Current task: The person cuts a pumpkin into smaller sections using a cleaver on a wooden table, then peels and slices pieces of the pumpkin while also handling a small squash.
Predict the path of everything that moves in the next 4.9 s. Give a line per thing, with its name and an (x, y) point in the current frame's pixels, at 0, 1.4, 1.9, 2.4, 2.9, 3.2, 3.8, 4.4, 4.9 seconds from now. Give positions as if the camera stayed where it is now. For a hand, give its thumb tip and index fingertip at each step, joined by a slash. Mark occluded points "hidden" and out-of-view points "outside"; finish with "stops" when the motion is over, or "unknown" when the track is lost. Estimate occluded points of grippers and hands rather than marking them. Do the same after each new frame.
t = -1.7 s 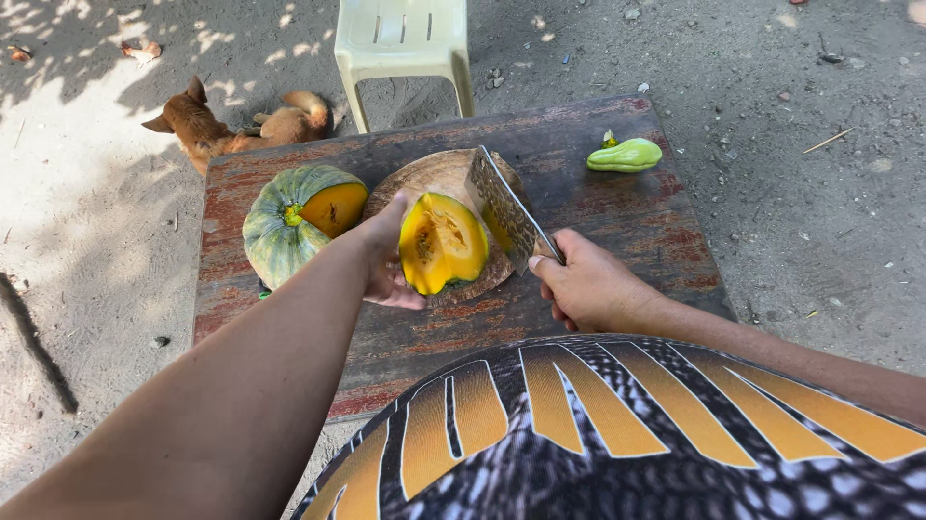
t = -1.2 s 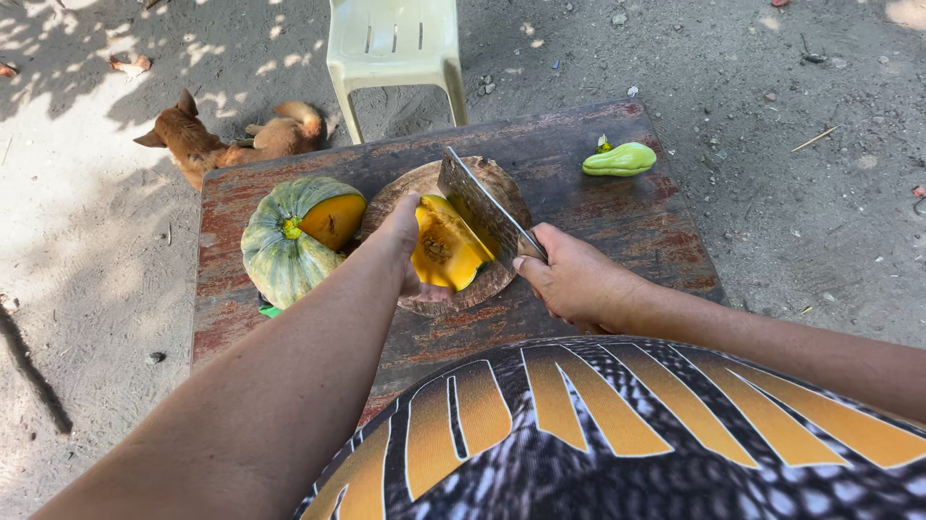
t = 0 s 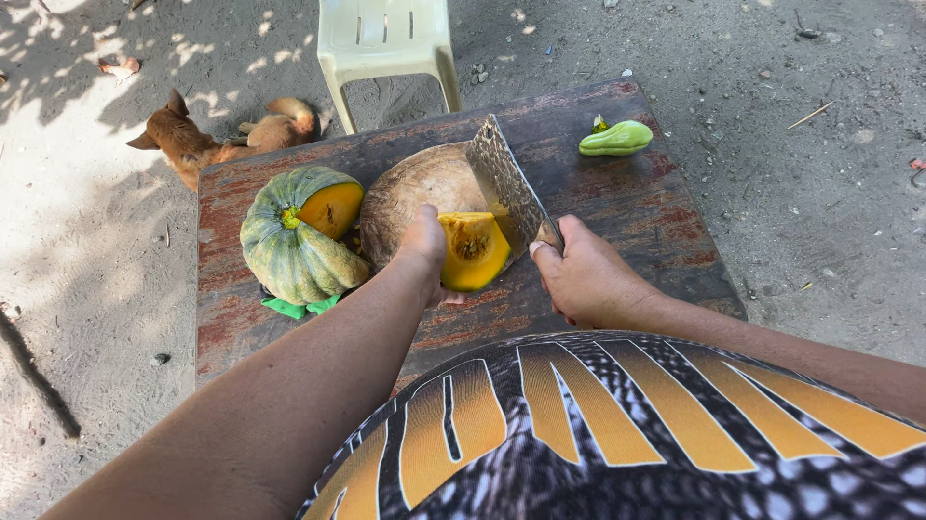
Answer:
pumpkin wedge: (472, 250) (453, 248) (450, 249) (450, 253) (440, 254) (431, 270) (261, 394) outside outside
cleaver with wooden handle: (509, 185) (482, 192) (480, 193) (459, 185) (461, 194) (431, 192) (204, 346) outside outside
left hand: (430, 206)/(449, 236) (411, 197)/(443, 236) (409, 202)/(451, 230) (411, 209)/(444, 236) (396, 217)/(436, 239) (377, 244)/(419, 245) (154, 397)/(241, 348) outside outside
right hand: (535, 248)/(547, 258) (511, 250)/(521, 258) (507, 249)/(521, 257) (496, 246)/(509, 254) (497, 257)/(512, 264) (483, 266)/(499, 269) (292, 380)/(312, 361) outside outside

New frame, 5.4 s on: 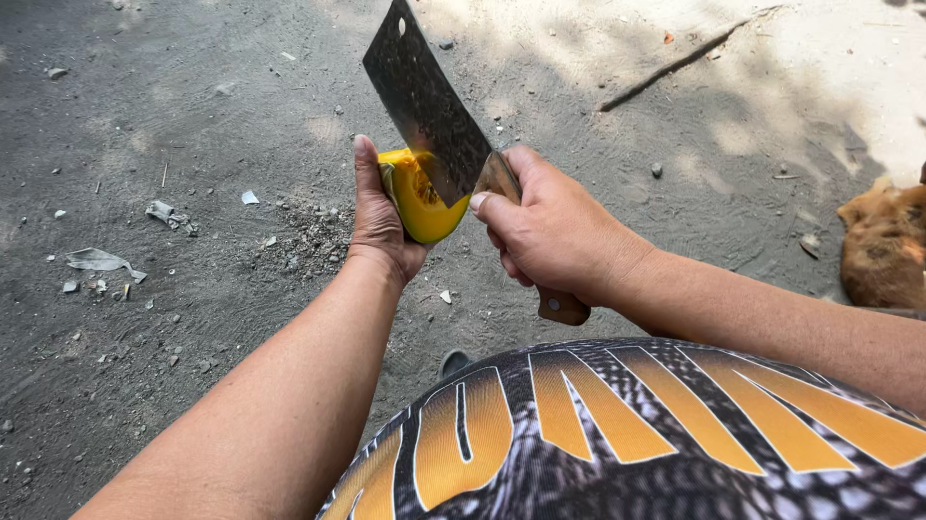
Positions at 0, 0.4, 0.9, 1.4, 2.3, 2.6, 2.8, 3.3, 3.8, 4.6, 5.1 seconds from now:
pumpkin wedge: (422, 198) (419, 203) (420, 202) (470, 190) (581, 253) (689, 355) (779, 473) outside outside outside outside
cleaver with wooden handle: (427, 108) (403, 145) (437, 126) (535, 127) (671, 238) (805, 396) outside outside outside outside outside
left hand: (350, 144)/(427, 146) (353, 144)/(423, 154) (368, 131)/(422, 150) (417, 123)/(482, 143) (571, 171)/(615, 222) (728, 278)/(741, 340) (850, 409)/(840, 477) outside outside outside outside
right hand: (473, 199)/(479, 189) (451, 231)/(465, 206) (481, 207)/(499, 200) (557, 211)/(571, 211) (653, 311)/(663, 322) (748, 467)/(749, 478) outside outside outside outside outside

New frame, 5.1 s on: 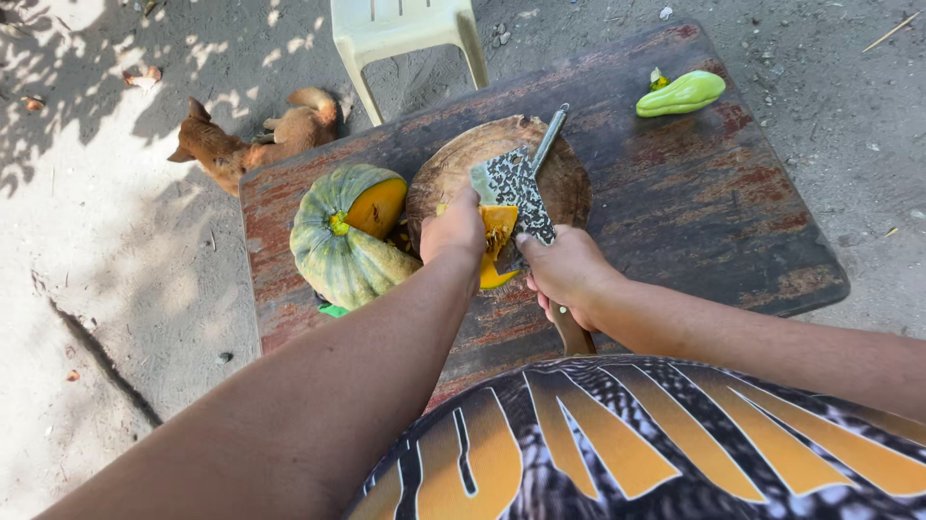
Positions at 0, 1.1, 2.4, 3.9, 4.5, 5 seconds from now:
pumpkin wedge: (495, 246) (474, 260) (492, 243) (466, 234) (461, 214) (474, 214)
cleaver with wooden handle: (515, 196) (488, 201) (497, 208) (512, 222) (533, 217) (501, 225)
chunk of pumpkin pulp and seeds: hidden (518, 211) (678, 183) stops
left hand: (474, 192)/(441, 219) (462, 201)/(452, 215) (450, 152)/(418, 223) (459, 164)/(456, 189) (446, 153)/(425, 177) (444, 147)/(416, 190)
right hand: (520, 238)/(528, 255) (504, 253)/(508, 261) (538, 260)/(544, 249) (519, 260)/(526, 271) (561, 264)/(569, 272) (551, 264)/(564, 263)

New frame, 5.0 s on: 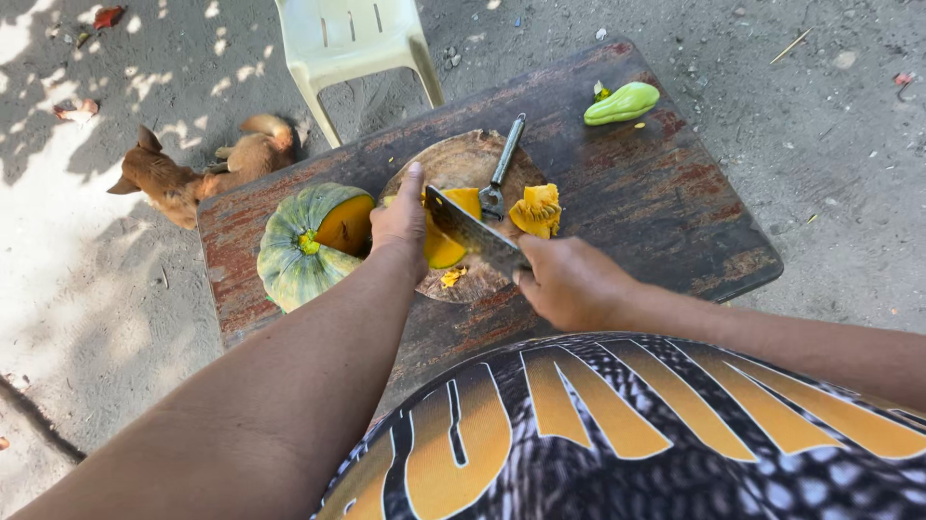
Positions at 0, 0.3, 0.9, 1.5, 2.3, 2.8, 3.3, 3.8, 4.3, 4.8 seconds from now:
pumpkin wedge: (446, 228) (436, 213) (442, 231) (399, 202) (470, 219) (479, 218) (449, 229) (470, 220) (453, 251) (461, 254)
cleaver with wooden handle: (475, 234) (486, 252) (573, 227) (468, 290) (670, 185) (646, 198) stops
metal vegetable peeler: (502, 166) (502, 166) (502, 166) (502, 166) (502, 166) (536, 168) (556, 164) (523, 205) (494, 203) (498, 239)
left hand: (415, 164)/(387, 207) (401, 155)/(392, 204) (413, 168)/(394, 209) (361, 155)/(355, 180) (462, 192)/(434, 174) (522, 213)/(425, 152) (477, 217)/(391, 183) (497, 218)/(409, 211) (481, 283)/(386, 211) (486, 296)/(406, 220)
right hand: (522, 271)/(534, 270) (538, 287)/(555, 286) (589, 268)/(596, 277) (540, 307)/(548, 301) (651, 233)/(688, 220) (553, 174)/(532, 144) (557, 191)/(565, 185) (506, 197)/(491, 218) (495, 227)/(498, 228) (504, 254)/(499, 248)

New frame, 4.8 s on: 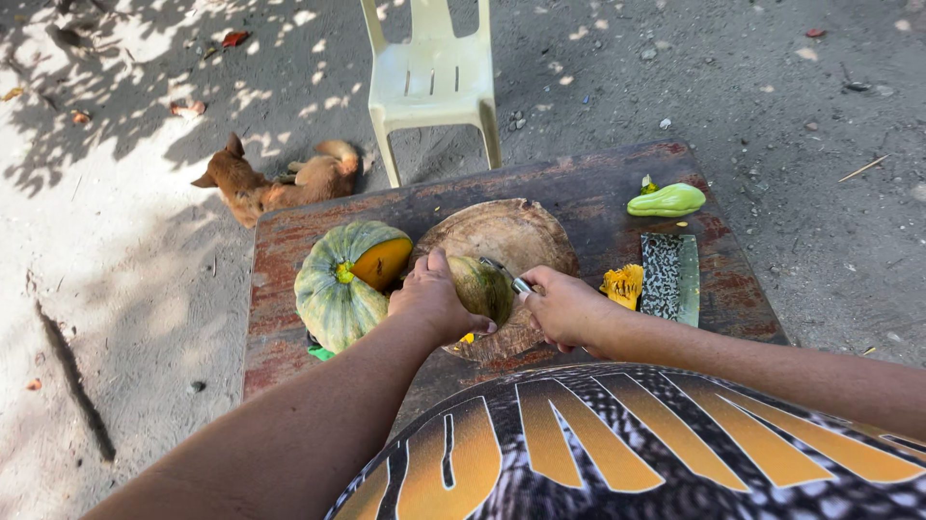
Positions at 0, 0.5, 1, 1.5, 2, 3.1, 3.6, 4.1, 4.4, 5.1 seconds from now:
pumpkin wedge: (479, 289) (481, 283) (480, 275) (481, 277) (480, 279) (481, 286) (481, 272) (444, 234) (473, 221) (518, 273)
metal vegetable peeler: (515, 283) (514, 281) (521, 274) (519, 277) (519, 279) (544, 269) (578, 282) (593, 281) (585, 286) (592, 305)
left hand: (494, 334)/(433, 248) (497, 326)/(433, 243) (499, 317)/(435, 232) (498, 317)/(436, 235) (496, 319)/(435, 237) (486, 252)/(453, 271) (476, 244)/(449, 260) (479, 253)/(433, 248) (504, 260)/(473, 225) (500, 273)/(458, 245)
right hand: (520, 297)/(516, 290) (518, 300)/(516, 288) (525, 291)/(525, 279) (521, 297)/(523, 287) (522, 299)/(523, 290) (544, 287)/(546, 280) (578, 295)/(575, 289) (587, 301)/(600, 294) (583, 310)/(599, 291) (634, 318)/(679, 292)

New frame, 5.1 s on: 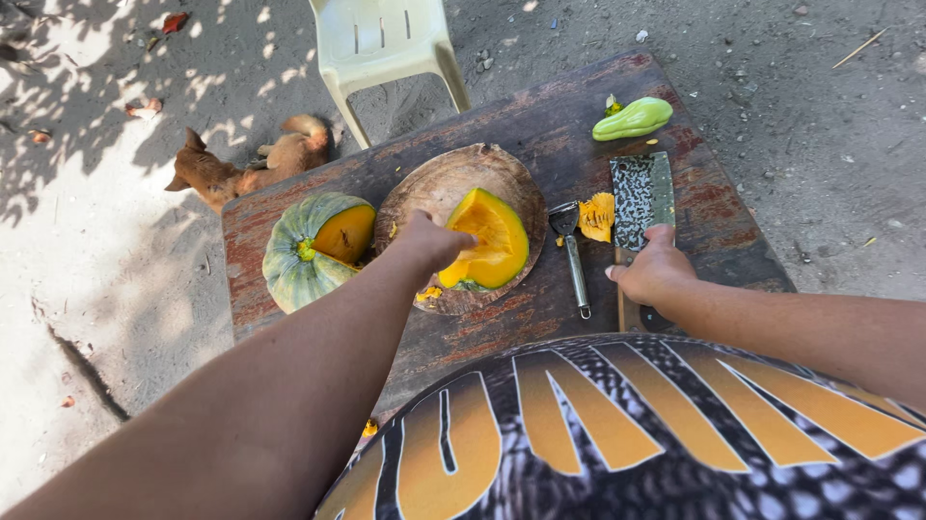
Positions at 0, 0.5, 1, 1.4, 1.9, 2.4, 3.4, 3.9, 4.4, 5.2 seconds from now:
pumpkin wedge: (486, 240) (478, 245) (460, 241) (467, 250) (460, 241) (443, 230) (443, 228) (441, 248) (462, 258) (464, 254)
cleaver with wooden handle: (642, 205) (553, 173) (430, 190) (400, 193) (451, 197) (457, 213) (454, 222) (439, 210) (411, 222) (421, 221)
left hand: (466, 243)/(421, 220) (475, 242)/(447, 247) (448, 250)/(416, 221) (453, 259)/(429, 249) (446, 249)/(427, 225) (430, 234)/(409, 227) (428, 240)/(404, 216) (440, 252)/(408, 238) (460, 259)/(437, 251) (462, 259)/(435, 247)
right hand: (612, 269)/(656, 236) (563, 231)/(582, 223) (495, 244)/(511, 228) (483, 248)/(500, 223) (508, 243)/(526, 227) (509, 253)/(524, 251) (502, 258)/(518, 259) (502, 256)/(519, 243) (489, 267)/(504, 245) (499, 269)/(513, 251)

